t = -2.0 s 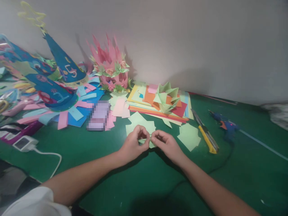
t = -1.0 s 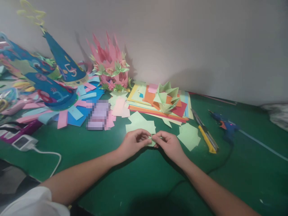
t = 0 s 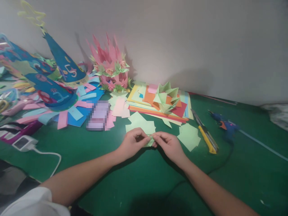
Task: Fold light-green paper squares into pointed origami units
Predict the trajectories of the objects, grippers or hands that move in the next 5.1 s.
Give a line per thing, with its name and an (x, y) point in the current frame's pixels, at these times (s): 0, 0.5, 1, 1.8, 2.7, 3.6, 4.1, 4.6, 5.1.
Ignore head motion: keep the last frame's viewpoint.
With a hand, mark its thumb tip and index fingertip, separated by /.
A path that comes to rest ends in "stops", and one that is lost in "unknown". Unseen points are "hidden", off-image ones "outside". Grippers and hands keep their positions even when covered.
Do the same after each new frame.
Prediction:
left hand: (150, 138)/(146, 142) (153, 138)/(152, 138) (150, 135)/(148, 135) (151, 142)/(153, 136) (152, 142)/(150, 134) (149, 141)/(148, 131) (152, 140)/(147, 137) (153, 143)/(147, 139) (153, 142)/(147, 140)
right hand: (153, 136)/(150, 138) (156, 133)/(156, 135) (154, 137)/(153, 136) (153, 138)/(151, 141) (154, 139)/(154, 141) (153, 140)/(154, 140) (153, 139)/(153, 140) (154, 142)/(155, 145) (153, 143)/(155, 146)

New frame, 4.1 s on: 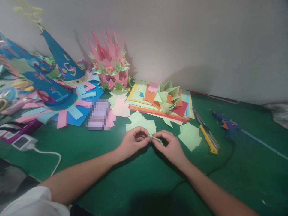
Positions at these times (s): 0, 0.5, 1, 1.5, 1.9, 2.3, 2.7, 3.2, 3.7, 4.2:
left hand: (153, 140)/(147, 136) (153, 142)/(148, 139) (153, 142)/(147, 139) (155, 139)/(147, 139) (153, 138)/(146, 135) (151, 137)/(147, 131) (148, 133)/(143, 130) (148, 131)/(139, 128) (148, 131)/(140, 126) (152, 139)/(144, 128)
right hand: (154, 139)/(153, 140) (154, 141)/(156, 144) (154, 142)/(156, 145) (154, 142)/(155, 146) (152, 142)/(154, 147) (150, 140)/(153, 148) (149, 141)/(150, 144) (152, 141)/(155, 147) (152, 142)/(155, 149) (151, 142)/(155, 150)

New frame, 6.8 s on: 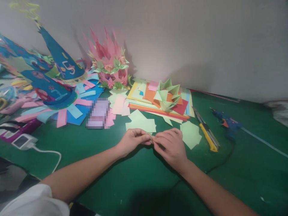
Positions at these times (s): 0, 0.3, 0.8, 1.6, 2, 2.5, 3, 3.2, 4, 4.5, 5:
folded light-green origami unit: (152, 139) (151, 138) (151, 137) (152, 143) (152, 145) (149, 146) (149, 146) (149, 142) stops
left hand: (153, 136)/(149, 138) (152, 135)/(148, 138) (154, 137)/(150, 138) (152, 135)/(146, 137) (153, 136)/(146, 138) (151, 136)/(143, 133) (150, 136)/(151, 134) (151, 135)/(148, 128) (150, 139)/(147, 127) (151, 141)/(148, 130) (152, 139)/(149, 132)

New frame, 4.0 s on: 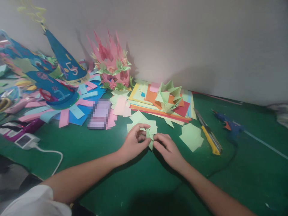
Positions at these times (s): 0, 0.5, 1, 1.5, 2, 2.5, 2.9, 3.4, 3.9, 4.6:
left hand: (152, 141)/(149, 129) (152, 142)/(149, 131) (153, 141)/(151, 133) (152, 142)/(156, 133) (152, 143)/(158, 130) (152, 146)/(160, 133) (152, 147)/(159, 132) (152, 146)/(156, 128) stops
right hand: (153, 141)/(155, 146) (154, 138)/(155, 142) (153, 139)/(154, 142) (152, 140)/(152, 141) (153, 140)/(153, 145) stops

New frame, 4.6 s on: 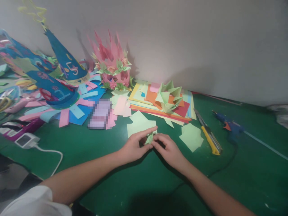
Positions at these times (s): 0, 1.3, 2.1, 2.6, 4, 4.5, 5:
folded light-green origami unit: (150, 139) (151, 145) (150, 145) (149, 146) (150, 149) stops
left hand: (152, 145)/(157, 127) (157, 148)/(152, 135) (156, 141)/(150, 138) (154, 143)/(145, 133) (158, 146)/(147, 136) (156, 147)/(150, 145) (154, 146)/(157, 145)
right hand: (152, 141)/(153, 145) (156, 136)/(156, 141) (156, 137)/(156, 143) (154, 140)/(155, 144) (155, 139)/(157, 143) (156, 137)/(158, 143) (157, 136)/(158, 142)

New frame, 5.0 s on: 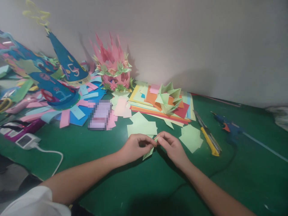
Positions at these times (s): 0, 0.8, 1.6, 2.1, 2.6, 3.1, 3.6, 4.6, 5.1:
folded light-green origami unit: (150, 150) (155, 144) (156, 137) (158, 130) (162, 121) stops
light-green paper square: (148, 128) (148, 128) (148, 128) (148, 128) (148, 128) (148, 128) (146, 129) (147, 137) (143, 142)
left hand: (154, 147)/(156, 146) (157, 141)/(149, 134) (154, 135)/(147, 130) (147, 129)/(148, 130) (148, 139)/(150, 130) (145, 135)/(149, 127) (146, 137)/(146, 122) (143, 131)/(144, 127) (150, 137)/(145, 129)
right hand: (157, 137)/(158, 143) (166, 130)/(158, 140) (158, 138)/(159, 142) (162, 137)/(163, 139) (166, 126)/(163, 127) (162, 125)/(163, 125) (153, 134)/(149, 130) (162, 137)/(155, 135) (157, 142)/(154, 140)

